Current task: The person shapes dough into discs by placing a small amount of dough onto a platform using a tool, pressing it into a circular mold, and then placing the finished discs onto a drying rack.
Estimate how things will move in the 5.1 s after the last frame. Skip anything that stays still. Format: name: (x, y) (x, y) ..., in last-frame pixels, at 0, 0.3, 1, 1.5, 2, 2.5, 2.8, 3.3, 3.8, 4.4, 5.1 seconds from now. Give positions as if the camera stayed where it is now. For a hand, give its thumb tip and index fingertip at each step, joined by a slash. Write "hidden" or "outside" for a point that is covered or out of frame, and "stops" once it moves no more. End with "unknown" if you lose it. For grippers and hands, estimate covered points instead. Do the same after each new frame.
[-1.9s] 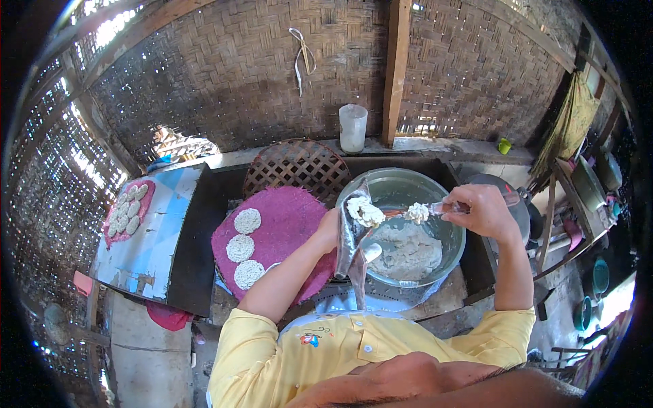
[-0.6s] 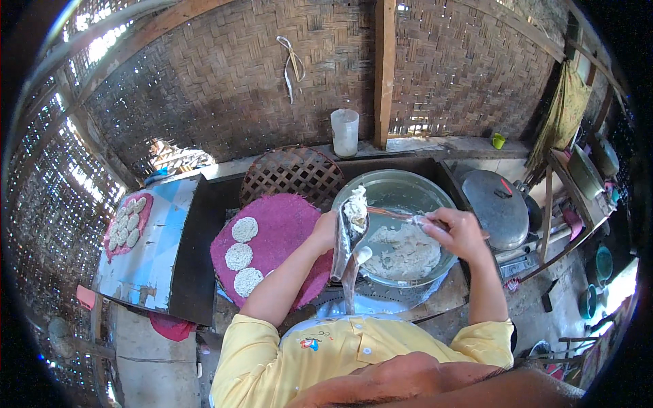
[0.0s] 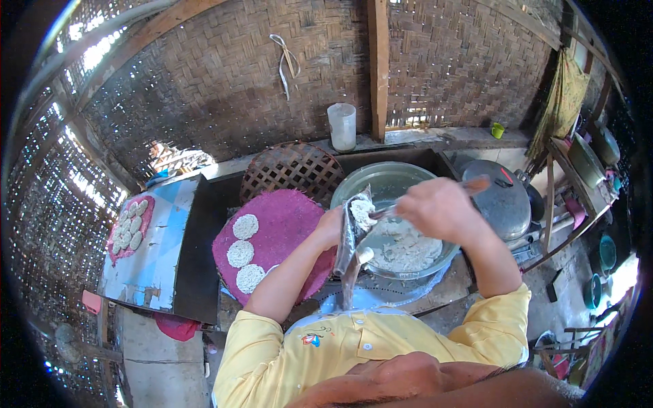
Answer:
dark dough press base with metal cylinder: (354, 225) (355, 220) (342, 202) (366, 223) (366, 216) (349, 214) (277, 222) (232, 251) (268, 259) (286, 249) (260, 249)
wooden press plunger with white peg: (354, 266) (357, 261) (364, 249) (371, 255) (372, 257) (365, 258) (330, 251) (304, 278) (344, 264) (321, 229) (275, 227)
long wooden spatula: (418, 201) (429, 192) (398, 208) (408, 210) (408, 222) (396, 232) (428, 257) (439, 256) (431, 242) stops
left hand: (362, 223)/(358, 213) (363, 224)/(358, 208) (350, 193)/(357, 183) (374, 221)/(370, 203) (375, 220)/(369, 205) (354, 219)/(352, 206) (308, 222)/(295, 203) (268, 254)/(254, 229) (294, 251)/(276, 210) (300, 269)/(290, 251) (278, 258)/(267, 243)
right hand: (409, 215)/(414, 208) (435, 198)/(438, 191) (411, 226)/(412, 221) (416, 221)/(421, 217) (408, 225)/(413, 221) (410, 246)/(412, 240) (423, 254)/(431, 254) (432, 259)/(440, 257) (388, 241)/(335, 272) (328, 267)/(317, 212) (288, 263)/(273, 203)

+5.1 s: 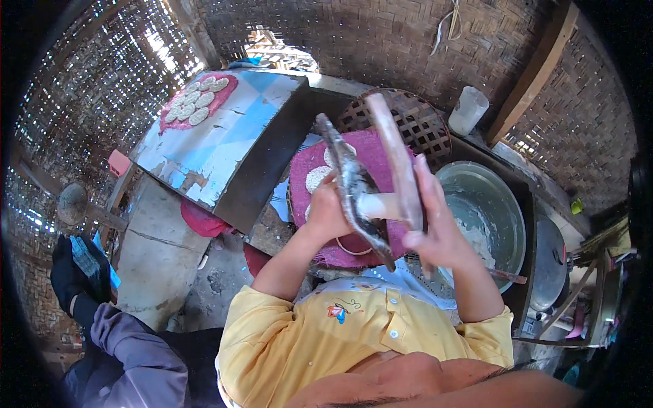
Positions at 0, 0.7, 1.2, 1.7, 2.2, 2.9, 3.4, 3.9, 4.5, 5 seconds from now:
dark dough press base with metal cylinder: (354, 194) (351, 189) (348, 185) (377, 240) (380, 237) (378, 220) (356, 229) (383, 206) (335, 207) (330, 208)
wooden press plunger with white peg: (404, 189) (277, 209) (401, 178) (441, 210) (411, 210) (399, 205) (380, 222) (409, 195) (315, 189) (308, 186)
round tray with magenta mesh cloth: (355, 199) (365, 202) (365, 205) stops
left hand: (370, 213)/(366, 192) (286, 198)/(294, 181) (368, 205)/(359, 181) (331, 195)/(371, 85) (317, 148)/(349, 141) (316, 137)/(342, 137) (300, 147)/(324, 152) (340, 162)/(378, 154) (342, 197)/(334, 193) (348, 201)/(333, 196)
right hand: (395, 233)/(418, 163) (429, 211)/(430, 208) (440, 241)/(403, 219) (478, 245)/(418, 264) (451, 241)/(427, 256) (430, 240)/(424, 240) (410, 259)/(411, 256) (434, 240)/(423, 230) (387, 232)/(392, 231) (389, 226)/(394, 225)

